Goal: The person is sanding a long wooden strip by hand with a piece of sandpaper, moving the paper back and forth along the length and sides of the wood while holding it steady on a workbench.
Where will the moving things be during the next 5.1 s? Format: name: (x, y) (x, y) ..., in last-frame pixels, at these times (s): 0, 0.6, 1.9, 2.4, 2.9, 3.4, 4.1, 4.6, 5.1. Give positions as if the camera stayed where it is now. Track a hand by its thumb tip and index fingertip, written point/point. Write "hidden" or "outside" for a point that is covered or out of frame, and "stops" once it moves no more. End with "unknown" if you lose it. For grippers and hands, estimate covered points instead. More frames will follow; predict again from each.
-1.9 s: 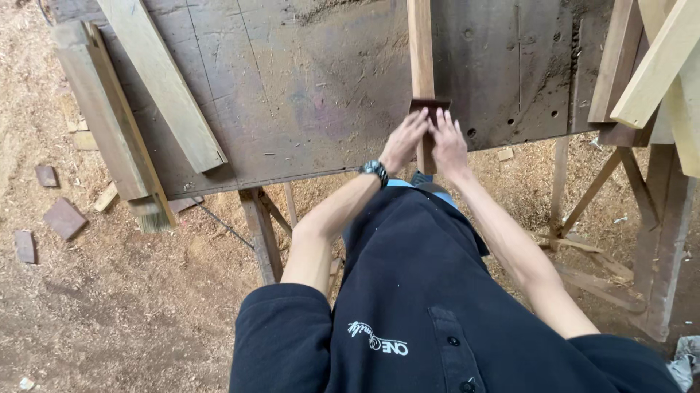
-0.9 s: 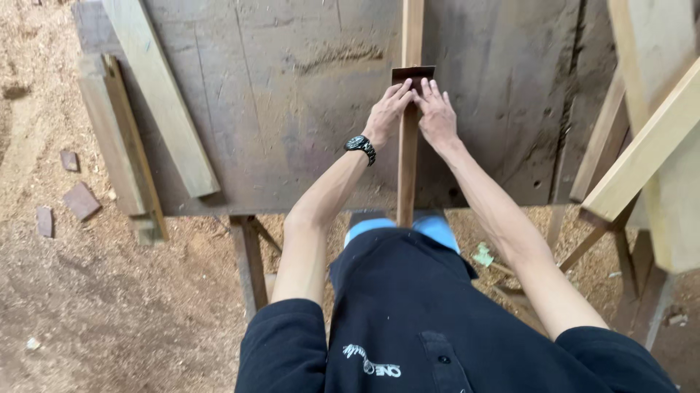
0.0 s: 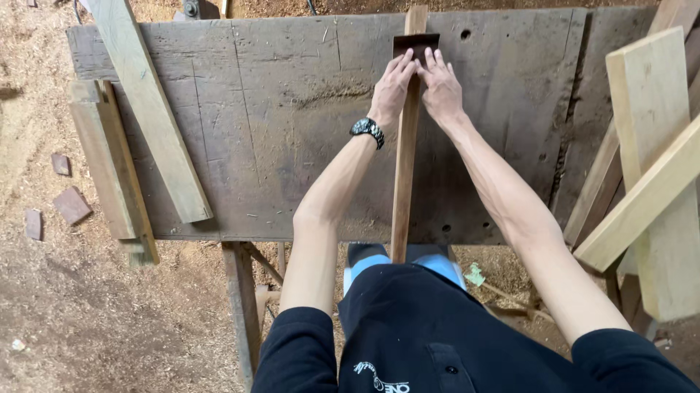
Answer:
dark brown sandpaper piece: (417, 47) (407, 206) (414, 20) (411, 97) (401, 220) (408, 184) (396, 40) (395, 116) (459, 236)
long reddish-brown wooden strip: (408, 131) (408, 131) (408, 131) (408, 131) (408, 131) (408, 131) (408, 131) (397, 139) (409, 154)
left hand: (403, 77)/(413, 61) (390, 231)/(402, 219) (399, 48)/(411, 32) (398, 129)/(409, 110) (388, 246)/(397, 234) (388, 210)/(399, 199) (386, 69)/(394, 54) (393, 166)/(386, 146) (406, 237)/(391, 211)
right hand: (432, 87)/(417, 62) (416, 238)/(406, 216) (432, 58)/(415, 35) (428, 132)/(412, 108) (411, 249)/(402, 230) (417, 214)/(407, 192) (416, 75)/(400, 53) (413, 135)/(399, 118) (455, 251)/(462, 238)

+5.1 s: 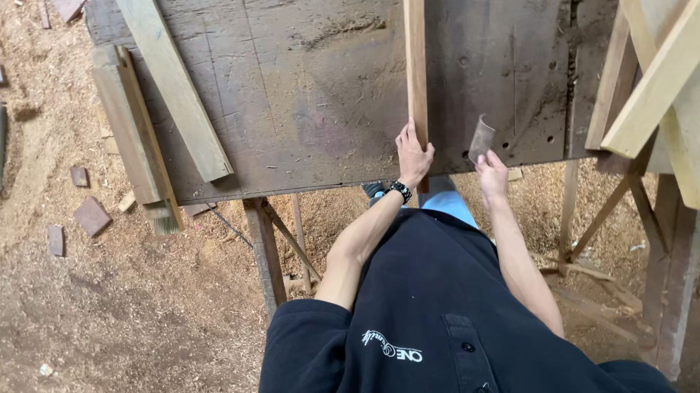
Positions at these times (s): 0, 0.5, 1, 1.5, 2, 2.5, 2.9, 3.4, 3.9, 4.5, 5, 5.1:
dark brown sandpaper piece: (481, 141) (487, 128) (433, 78) (428, 94) (416, 43) (415, 68) outside outside (415, 55) (417, 16) outside outside
long reddish-brown wooden strip: (417, 76) (415, 71) (413, 61) (423, 62) (425, 60) (422, 62) (422, 69) (421, 62) (428, 71) (429, 75) (428, 68) (431, 65)
left hand: (428, 146)/(409, 120) (434, 145)/(419, 118) (430, 147)/(426, 114) (433, 137)/(429, 119) (428, 140)/(428, 113) (431, 143)/(432, 120) (429, 128)/(430, 116) (432, 120)/(431, 93) (420, 82)/(417, 44) (423, 31)/(420, 7) (423, 10)/outside outside
right hand: (480, 155)/(484, 145) (489, 145)/(489, 136) (447, 95)/(437, 82) (438, 112)/(429, 99) (420, 66)/(405, 47) (414, 89)/(406, 71) (412, 18)/(402, 1) (412, 5)/outside (425, 80)/(418, 68) (431, 89)/(442, 71) stops

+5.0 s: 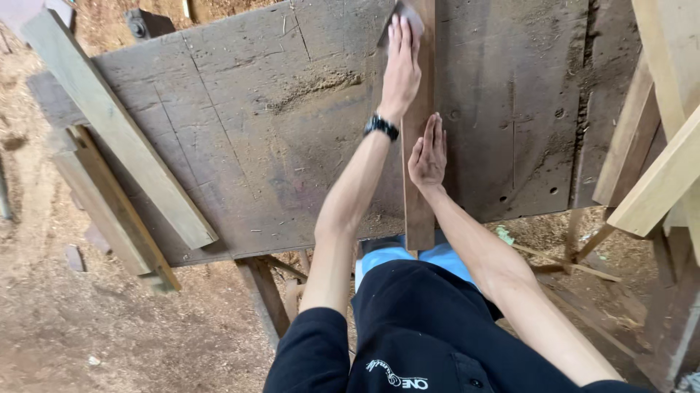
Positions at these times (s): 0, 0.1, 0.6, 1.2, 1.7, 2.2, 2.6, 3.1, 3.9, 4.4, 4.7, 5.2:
dark brown sandpaper piece: (401, 24) (405, 13) (400, 3) (399, 9) (399, 40) outside outside outside outside outside stops
left hand: (412, 44)/(402, 16) (421, 21)/outside (414, 23)/outside (412, 28)/outside (414, 58)/(406, 32) (410, 14)/outside outside (407, 4)/outside outside outside outside (400, 7)/outside

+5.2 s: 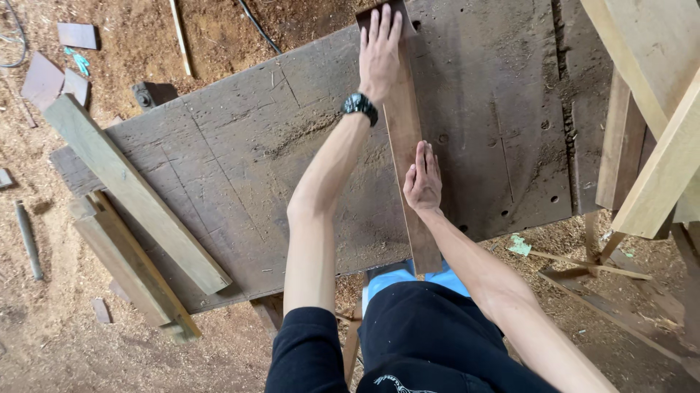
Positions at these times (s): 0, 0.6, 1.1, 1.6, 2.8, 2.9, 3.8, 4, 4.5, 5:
dark brown sandpaper piece: (384, 21) (379, 7) (376, 8) (376, 12) (375, 23) (382, 33) (378, 31) (378, 24) (379, 19) (375, 27)
left hand: (382, 45)/(397, 10) (389, 21)/outside (388, 23)/(390, 8) (385, 26)/outside (392, 31)/(382, 6) (395, 53)/(390, 29) (390, 46)/(385, 18) (391, 35)/(382, 9) (396, 25)/outside (392, 32)/(382, 7)

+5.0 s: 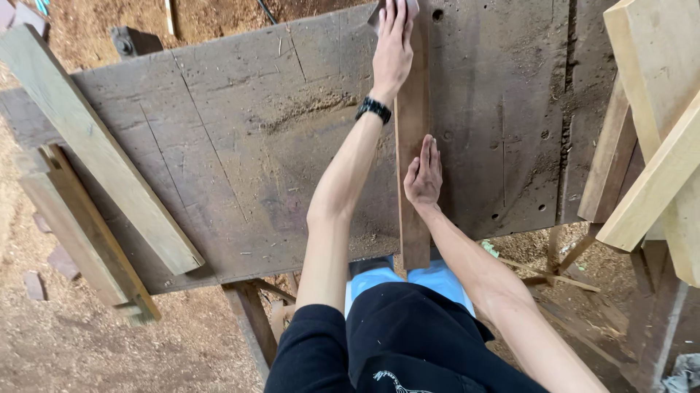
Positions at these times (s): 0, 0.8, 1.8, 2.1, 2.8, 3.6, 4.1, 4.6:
dark brown sandpaper piece: (394, 13) (401, 56) (397, 54) (401, 54) (397, 59) (392, 57) (395, 91) (398, 80)
left hand: (410, 21)/outside (405, 75)/(411, 47) (404, 71)/(406, 42) (415, 69)/(408, 44) (410, 79)/(405, 53) (405, 77)/(399, 52) (407, 110)/(404, 85) (404, 101)/(400, 79)

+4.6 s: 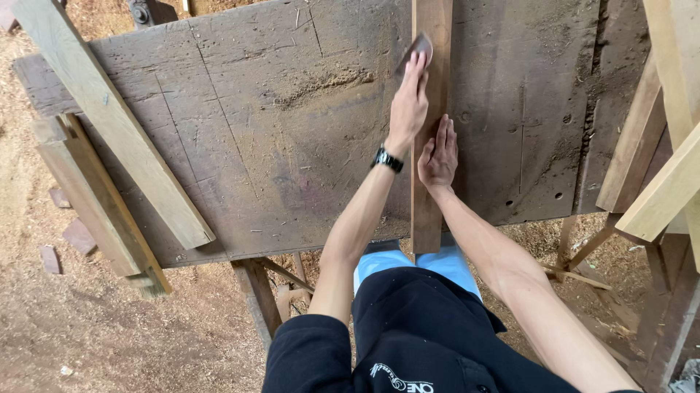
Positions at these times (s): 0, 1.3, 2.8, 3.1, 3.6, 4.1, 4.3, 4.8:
dark brown sandpaper piece: (416, 56) (410, 110) (414, 101) (415, 139) (423, 90) (411, 101) (416, 104) (422, 89)
left hand: (422, 79)/(418, 55) (420, 122)/(412, 101) (429, 117)/(424, 94) (427, 156)/(423, 134) (437, 111)/(431, 88) (425, 115)/(417, 91) (424, 124)/(421, 98) (431, 111)/(432, 85)
right hand: (432, 139)/(447, 116) (432, 139)/(448, 115) (448, 167)/(455, 150) stops

